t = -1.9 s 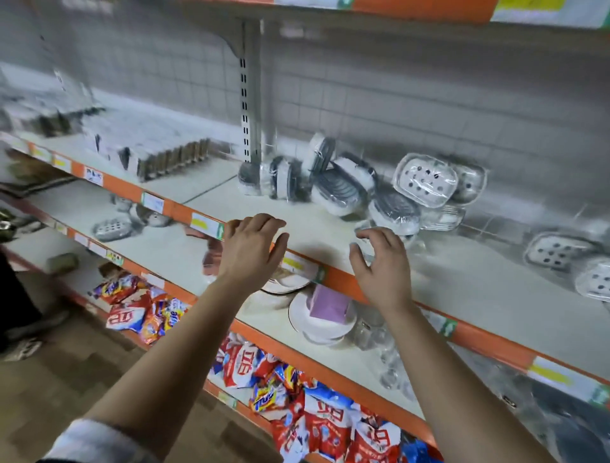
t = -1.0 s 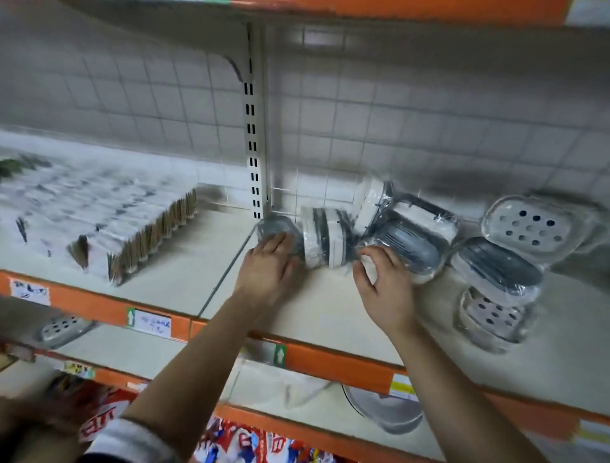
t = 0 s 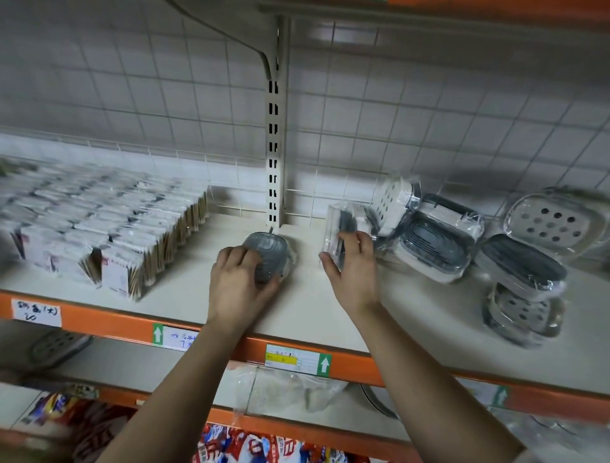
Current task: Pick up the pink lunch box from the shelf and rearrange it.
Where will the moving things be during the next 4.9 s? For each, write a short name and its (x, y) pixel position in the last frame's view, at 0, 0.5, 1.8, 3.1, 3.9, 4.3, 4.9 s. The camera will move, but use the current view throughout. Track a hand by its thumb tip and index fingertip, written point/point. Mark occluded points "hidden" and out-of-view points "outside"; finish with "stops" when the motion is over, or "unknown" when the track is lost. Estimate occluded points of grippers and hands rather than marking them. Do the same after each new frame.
wrapped gray-lidded white box: (267, 255) (260, 251) (570, 387) outside outside outside outside
wrapped gray-lidded white box: (337, 234) (317, 238) outside outside outside outside outside
left hand: (275, 277)/(256, 272) (273, 270)/(252, 262) (554, 420)/(529, 380) outside outside outside outside
right hand: (323, 254)/(338, 238) (323, 268)/(331, 229) outside outside outside outside outside

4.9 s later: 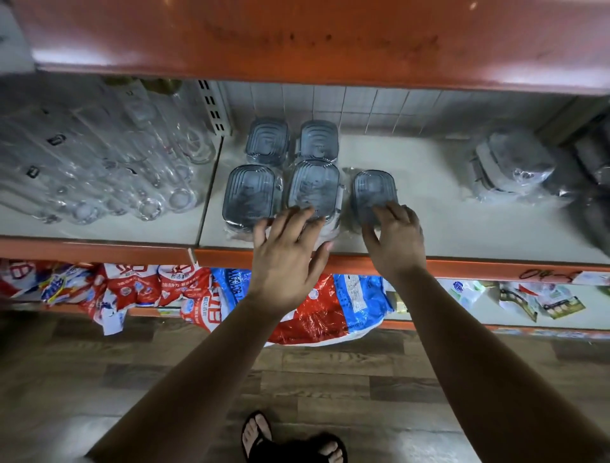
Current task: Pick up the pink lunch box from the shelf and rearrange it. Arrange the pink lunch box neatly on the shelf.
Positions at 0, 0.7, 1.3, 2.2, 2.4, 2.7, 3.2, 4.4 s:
left hand: (325, 240)/(316, 220) outside unknown
right hand: (367, 221)/(373, 207) (179, 307)/(178, 270) unknown

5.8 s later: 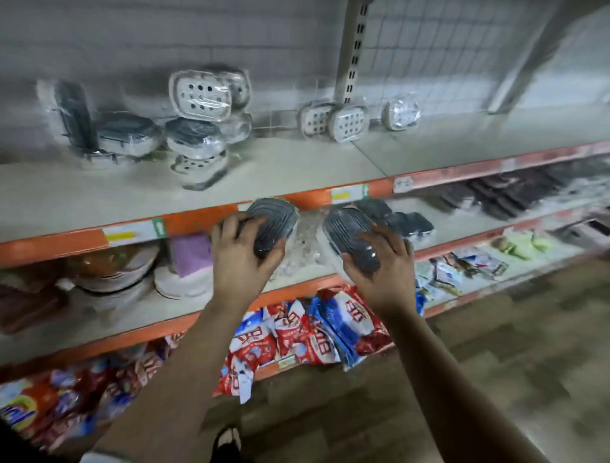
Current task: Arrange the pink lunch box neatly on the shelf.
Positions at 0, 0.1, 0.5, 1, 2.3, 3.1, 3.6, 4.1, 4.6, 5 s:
wrapped gray-lidded white box: (417, 224) (417, 224) (417, 224) (417, 224) (407, 206) (400, 204) stops
wrapped gray-lidded white box: (273, 224) (320, 240) (427, 251) (448, 232) (430, 221) stops
wrapped gray-lidded white box: (351, 241) (393, 254) (494, 277) (507, 262) (420, 223) hidden hidden hidden hidden hidden
left hand: (280, 240)/(262, 226) (327, 254)/(308, 238) (430, 263)/(416, 247) (457, 238)/(440, 230) (443, 226)/(425, 222) (447, 213)/(426, 212) (452, 230)/(437, 229) (469, 225)/(454, 227) (404, 225)/(382, 223) (305, 233)/(292, 225)
right hand: (348, 258)/(361, 240) (393, 272)/(405, 256) (493, 287)/(506, 277) (507, 269)/(517, 261) (427, 224)/(429, 224) (461, 236)/(457, 236) (475, 236)/(471, 235) (502, 222)/(496, 221) (447, 210)/(439, 208) (371, 204)/(364, 198)

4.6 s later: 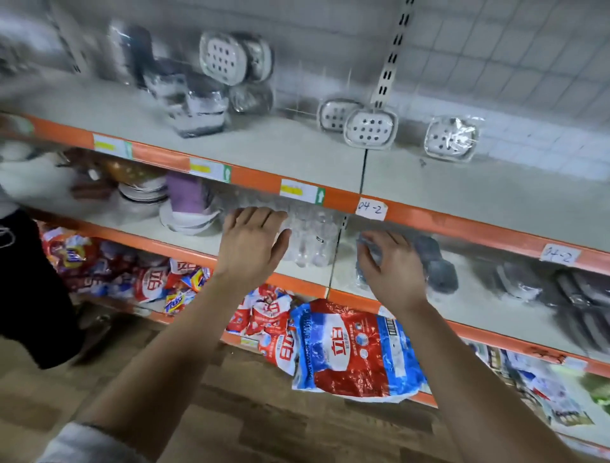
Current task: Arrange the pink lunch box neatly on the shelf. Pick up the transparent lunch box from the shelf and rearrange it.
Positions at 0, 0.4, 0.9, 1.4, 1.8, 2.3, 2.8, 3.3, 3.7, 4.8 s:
wrapped gray-lidded white box: (166, 78) (166, 78) (166, 78) (166, 78) (163, 73) (171, 81) (172, 76) (171, 73) (167, 85) (390, 299)
wrapped gray-lidded white box: (207, 94) (207, 94) (207, 94) (201, 91) (207, 96) (200, 97) (193, 99) (196, 98) (197, 117) (468, 368)
left hand: (283, 229)/(277, 221) (172, 185)/(172, 175) (143, 130)/(144, 121) (142, 103)/(143, 94) (156, 83)/(160, 67) (157, 86)/(168, 74) (177, 79)/(172, 73) (167, 78)/(162, 73) (154, 91)/(156, 85) (392, 322)/(397, 301)
right hand: (363, 244)/(363, 239) (260, 191)/(259, 183) (205, 126)/(206, 121) (187, 96)/(197, 88) (187, 101)/(199, 87) (183, 102)/(193, 87) (176, 102)/(189, 91) (179, 105)/(193, 92) (179, 120)/(198, 111) (456, 380)/(485, 377)

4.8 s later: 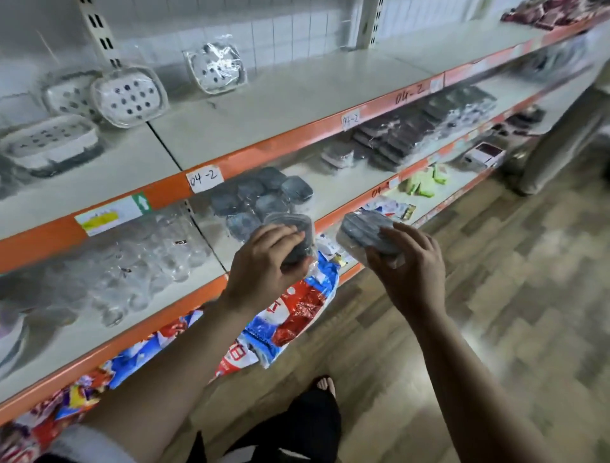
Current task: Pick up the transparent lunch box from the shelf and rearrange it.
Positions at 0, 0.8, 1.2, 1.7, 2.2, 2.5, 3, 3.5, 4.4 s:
wrapped gray-lidded white box: (289, 239) (337, 192) (335, 188) (314, 188) (315, 188) (325, 185) (344, 182) (327, 180) (371, 152)
wrapped gray-lidded white box: (370, 238) (380, 187) (361, 184) (324, 176) (308, 169) stops
left hand: (307, 253)/(296, 235) (350, 199)/(336, 194) (347, 192)/(333, 189) (329, 194)/(314, 189) (328, 194)/(314, 189) (337, 190)/(324, 185) (353, 184)/(341, 181) (340, 190)/(328, 180) (345, 184)/(335, 188)
right hand: (370, 252)/(381, 233) (381, 197)/(380, 190) (359, 190)/(359, 185) (323, 181)/(324, 180) (307, 177)/(310, 170) (315, 175)/(308, 174) (361, 184)/(353, 181) (364, 188)/(356, 187) (355, 176)/(349, 173)

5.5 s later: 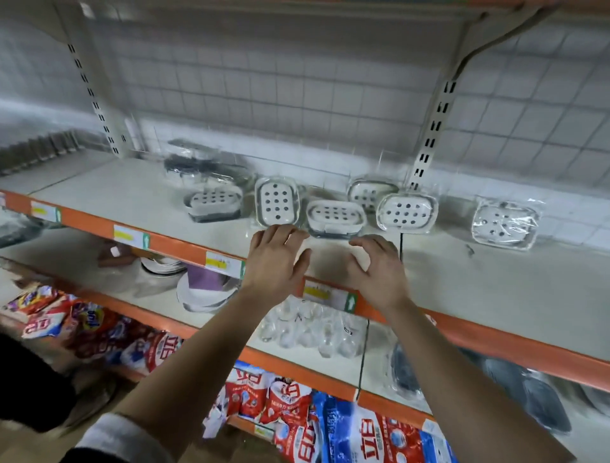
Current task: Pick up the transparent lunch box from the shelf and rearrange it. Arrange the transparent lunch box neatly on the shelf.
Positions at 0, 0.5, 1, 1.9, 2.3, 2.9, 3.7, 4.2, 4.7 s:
wrapped box with perforated white base and gray lid: (277, 202) (279, 199) (274, 202) (272, 204) (268, 201) (274, 207) (280, 210) (288, 215) (328, 261)
wrapped box with perforated white base and gray lid: (335, 218) (333, 216) (326, 228) (336, 217) (344, 228) (344, 226) (344, 226) (341, 231) (398, 292)
left hand: (306, 249)/(300, 240) (283, 221)/(282, 208) (271, 215)/(274, 202) (282, 230)/(271, 211) (283, 229)/(267, 205) (263, 213)/(276, 192) (266, 205)/(254, 203) (284, 225)/(279, 208) (315, 282)/(312, 262)
right hand: (351, 260)/(352, 247) (327, 235)/(336, 219) (321, 251)/(331, 230) (336, 219)/(362, 203) (350, 235)/(344, 225) (329, 235)/(342, 226) (323, 239)/(342, 227) (325, 242)/(341, 231) (379, 310)/(399, 291)

